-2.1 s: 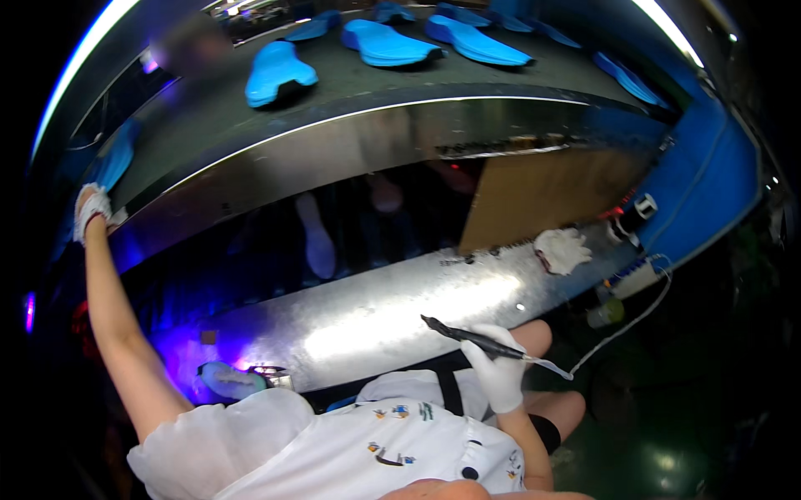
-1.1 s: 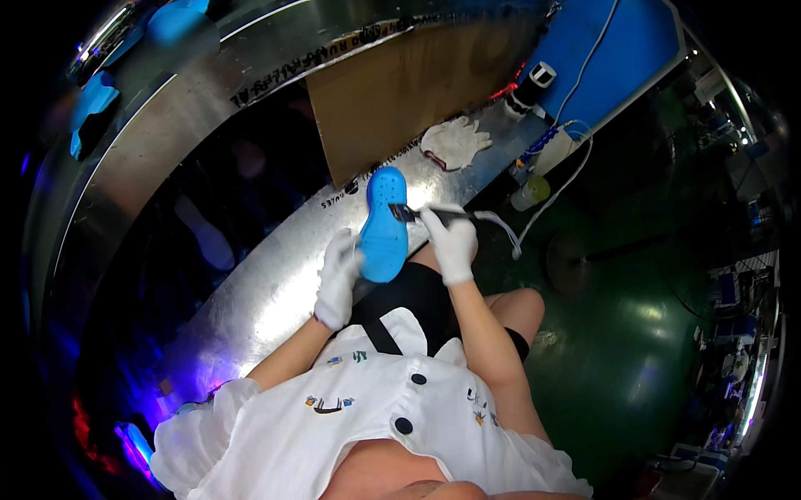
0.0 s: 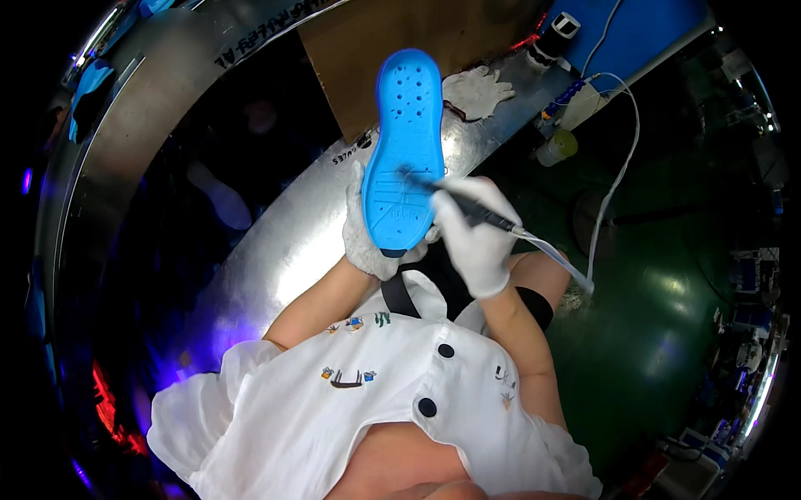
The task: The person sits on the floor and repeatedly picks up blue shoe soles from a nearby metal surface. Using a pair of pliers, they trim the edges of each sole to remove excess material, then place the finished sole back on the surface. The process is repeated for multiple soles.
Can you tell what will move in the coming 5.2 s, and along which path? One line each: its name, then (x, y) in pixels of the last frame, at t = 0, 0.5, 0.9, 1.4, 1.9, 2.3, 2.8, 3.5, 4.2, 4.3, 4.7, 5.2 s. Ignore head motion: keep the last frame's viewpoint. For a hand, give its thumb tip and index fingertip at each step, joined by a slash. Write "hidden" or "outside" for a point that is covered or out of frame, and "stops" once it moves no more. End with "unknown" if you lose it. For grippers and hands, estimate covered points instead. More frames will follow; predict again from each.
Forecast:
black brush with feed tube: (463, 203) (433, 247) (416, 253) (437, 248) (463, 244) (473, 223) (464, 234) (398, 233) (501, 217) (510, 219) (440, 157) (414, 228)
blue shoe sole: (405, 152) (395, 142) (431, 180) (439, 197) (425, 171) (424, 161) hidden (118, 51) stops
blue shoe sole: hidden hidden hidden hidden hidden hidden hidden hidden (275, 153) (324, 152) (400, 174) (420, 171)
left hand: (350, 163)/(427, 168) (336, 151)/(413, 144) (367, 149)/(421, 161) (396, 159)/(411, 167) (367, 148)/(389, 137) (345, 151)/(413, 161) (88, 141)/(85, 81) (48, 315)/(48, 318) (343, 288)/(339, 280) (367, 274)/(363, 269) (355, 186)/(398, 191) (374, 179)/(429, 177)
right hand: (435, 200)/(440, 190) (397, 248)/(405, 232) (409, 261)/(406, 245) (426, 253)/(422, 237) (458, 254)/(449, 237) (443, 239)/(446, 219) (456, 245)/(467, 219) (381, 244)/(382, 223) (492, 218)/(496, 205) (497, 218)/(502, 206) (417, 163)/(426, 166) (410, 206)/(414, 195)

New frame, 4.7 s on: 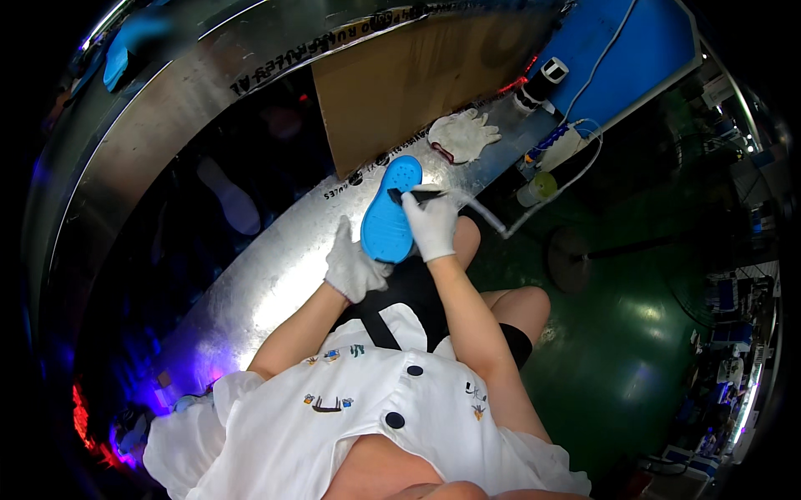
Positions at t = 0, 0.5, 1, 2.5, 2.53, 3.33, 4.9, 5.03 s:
black brush with feed tube: (428, 195) (406, 264) (433, 255) (429, 313) (428, 293) (456, 283) (425, 278) (423, 278)
blue shoe sole: (390, 210) (412, 210) (398, 203) (413, 242) (414, 241) (391, 218) (90, 84) (104, 82)
left hand: (344, 219)/(387, 226) (366, 214)/(418, 214) (337, 206)/(408, 206) (397, 194)/(418, 191) (399, 192)/(418, 191) (364, 166)/(380, 175) (129, 71)/(123, 79) (105, 52)/(99, 75)
right hand: (406, 200)/(414, 203) (402, 244)/(407, 234) (410, 254)/(413, 247) (410, 304)/(399, 292) (415, 297)/(405, 282) (440, 292)/(431, 279) (412, 289)/(417, 266) (409, 290)/(413, 267)

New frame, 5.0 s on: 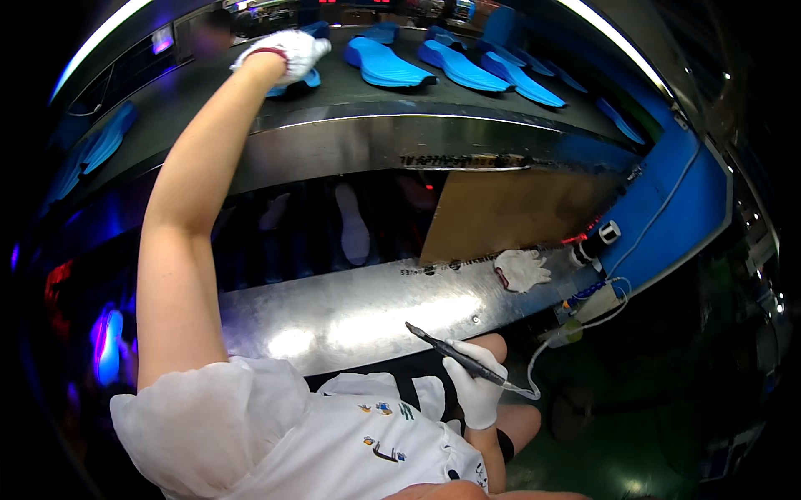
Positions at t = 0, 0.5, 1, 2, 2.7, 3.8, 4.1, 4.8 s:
black brush with feed tube: (458, 355) (447, 346) (464, 349) (460, 313) (450, 345) (444, 371) (452, 377) (480, 376)
blue shoe sole: (109, 137) (118, 134) (123, 134) (444, 301) (469, 294) (480, 341) (480, 337) (479, 312)
left hand: (311, 46)/(292, 58) (99, 160)/(96, 161) (118, 160)/(113, 155) (411, 297)/(442, 313) (428, 290)/(477, 314) (451, 291)/(459, 308) (464, 286)/(467, 307) (447, 274)/(472, 300)
right hand: (443, 360)/(454, 344) (435, 349)/(444, 335) (454, 347)/(463, 336) (449, 308)/(456, 308) (451, 337)/(455, 330) (441, 371)/(440, 358) (453, 376)/(453, 361) (480, 375)/(483, 360)

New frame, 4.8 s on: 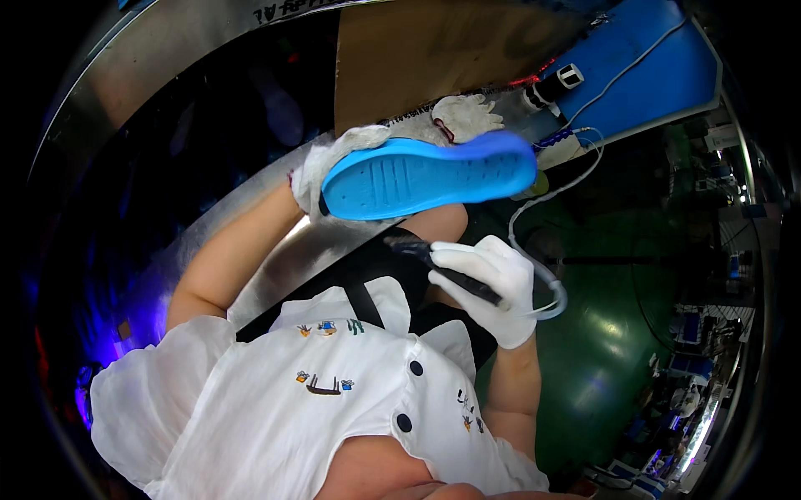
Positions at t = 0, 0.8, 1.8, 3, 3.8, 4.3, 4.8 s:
black brush with feed tube: (451, 272) (452, 249) (401, 233) (513, 240) (419, 224) (395, 226) (438, 212)
blue shoe sole: hidden hidden hidden (359, 75) (392, 176) (406, 168) (384, 155)
right hand: (450, 270)/(450, 252) (448, 258)/(462, 234) (385, 241)/(393, 221) (508, 231)/(513, 220) (402, 208)/(408, 204) (400, 221)/(400, 202) (405, 217)/(410, 207)

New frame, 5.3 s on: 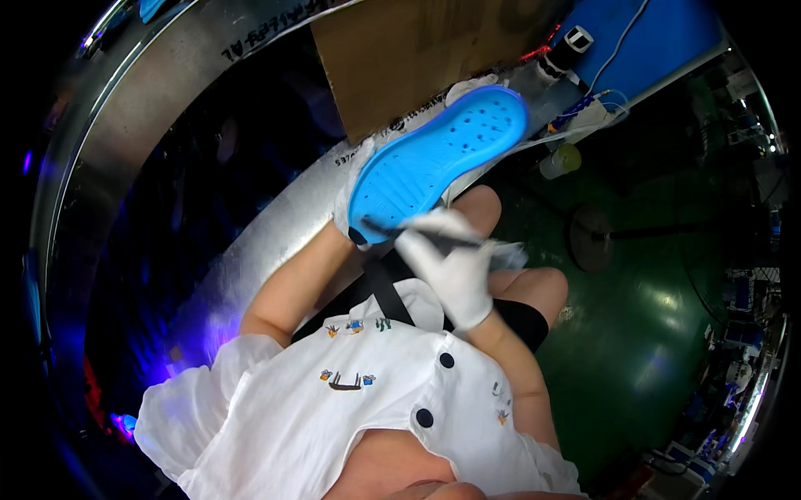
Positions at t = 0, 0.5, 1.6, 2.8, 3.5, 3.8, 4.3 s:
black brush with feed tube: (428, 237) (425, 285) (488, 227) (430, 221) (477, 213) (496, 210) (434, 206)
blue shoe sole: (432, 162) (443, 197) (422, 150) (109, 58) stops
blue shoe sole: hidden hidden hidden hidden (76, 243) (402, 182) (416, 173)
left hand: (366, 137)/(425, 148) (415, 146)/(423, 162) (358, 98)/(387, 137) unknown
right hand: (409, 236)/(413, 224) (414, 271)/(403, 257) (474, 238)/(470, 219) (416, 229)/(424, 207) (464, 214)/(471, 196) (488, 207)/(493, 199) (418, 202)/(425, 195)

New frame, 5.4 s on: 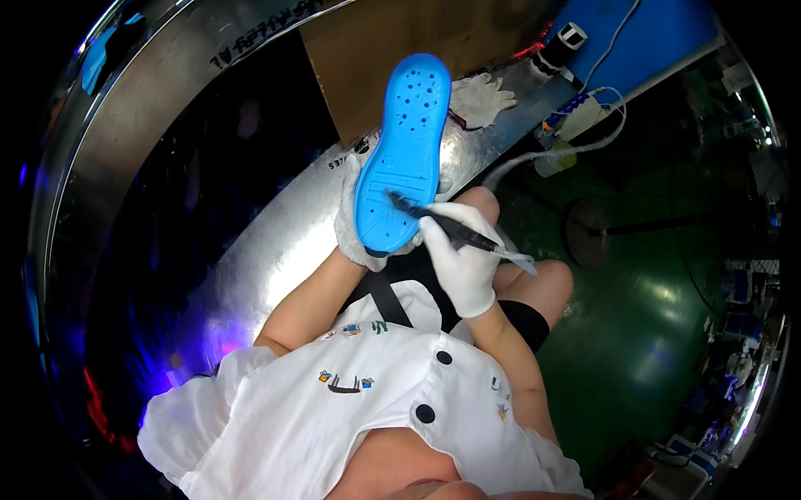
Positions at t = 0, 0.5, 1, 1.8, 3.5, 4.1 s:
black brush with feed tube: (447, 225) (425, 268) (448, 283) (495, 232) (429, 237) (487, 206)
blue shoe sole: (403, 155) (449, 200) (451, 194) (439, 166) (148, 10) (148, 10)
left hand: (348, 155)/(415, 152) (391, 152)/(424, 172) (411, 155)/(427, 158) (392, 141)/(410, 144) unknown
right hand: (411, 238)/(418, 225) (407, 269)/(400, 255) (434, 271)/(418, 255) (478, 249)/(471, 226) (404, 244)/(407, 222) (480, 201)/(481, 194)

